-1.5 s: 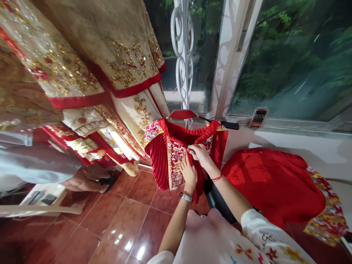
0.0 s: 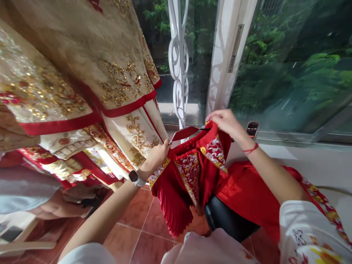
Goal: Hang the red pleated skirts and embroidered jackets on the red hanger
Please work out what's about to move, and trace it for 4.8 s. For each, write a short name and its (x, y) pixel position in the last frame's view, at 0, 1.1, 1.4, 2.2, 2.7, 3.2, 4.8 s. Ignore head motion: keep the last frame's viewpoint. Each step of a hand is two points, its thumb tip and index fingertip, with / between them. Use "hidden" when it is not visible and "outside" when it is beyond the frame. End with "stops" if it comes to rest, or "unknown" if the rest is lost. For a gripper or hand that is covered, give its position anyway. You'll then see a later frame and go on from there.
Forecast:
red pleated skirt with embroidered panels: (187, 170) (179, 169) (181, 167) (182, 176) (184, 184) (192, 186) (183, 180)
left hand: (170, 145)/(168, 145) (169, 175)/(166, 169) (185, 179)/(182, 172) (207, 226)/(211, 227) (149, 146)/(148, 142) (163, 136)/(164, 140) (201, 221)/(201, 223)
right hand: (211, 122)/(206, 121) (188, 170)/(187, 169) (185, 174)/(186, 175) (182, 162)/(181, 163) (180, 172)/(185, 177) (188, 175)/(194, 181) (178, 148)/(179, 150)

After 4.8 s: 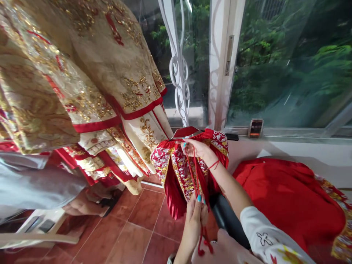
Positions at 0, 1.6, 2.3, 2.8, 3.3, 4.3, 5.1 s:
left hand: (200, 197)/(201, 203) (194, 149)/(195, 148) (110, 161)/(109, 166) (161, 168)/(161, 165) (187, 153)/(186, 151) (181, 167)/(182, 166) (186, 146)/(188, 146)
right hand: (181, 142)/(182, 144) (190, 154)/(189, 156) (205, 145)/(200, 140) (199, 143)/(197, 144) (199, 146)/(196, 146) (208, 151)/(203, 153) (189, 146)/(186, 149)

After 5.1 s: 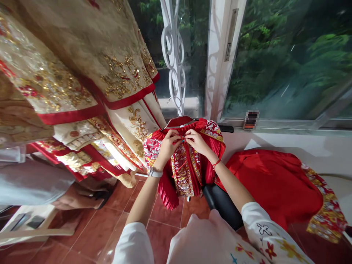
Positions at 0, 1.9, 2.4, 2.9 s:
red embroidered jacket: (281, 189) (288, 200) (180, 222) (63, 231)
left hand: (181, 139)/(184, 139) (221, 196)/(215, 180) (136, 218)/(134, 213) (85, 141)/(70, 144)
right hand: (185, 139)/(182, 142) (342, 221)/(314, 202) (236, 201)/(224, 188) (204, 130)/(198, 123)

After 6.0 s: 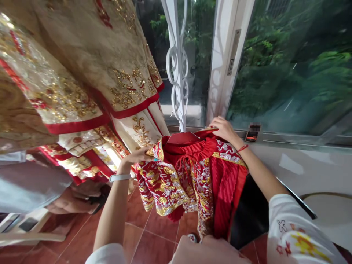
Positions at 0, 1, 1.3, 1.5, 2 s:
red embroidered jacket: (168, 183) (174, 181) (175, 177) stops
left hand: (156, 159)/(158, 155) (155, 154)/(155, 146) (155, 154)/(155, 144) (157, 155)/(156, 147) (158, 157)/(157, 147)
right hand: (209, 129)/(207, 129) (242, 157)/(234, 149) (256, 144)/(245, 134) (241, 171)/(233, 160) (261, 151)/(252, 147)

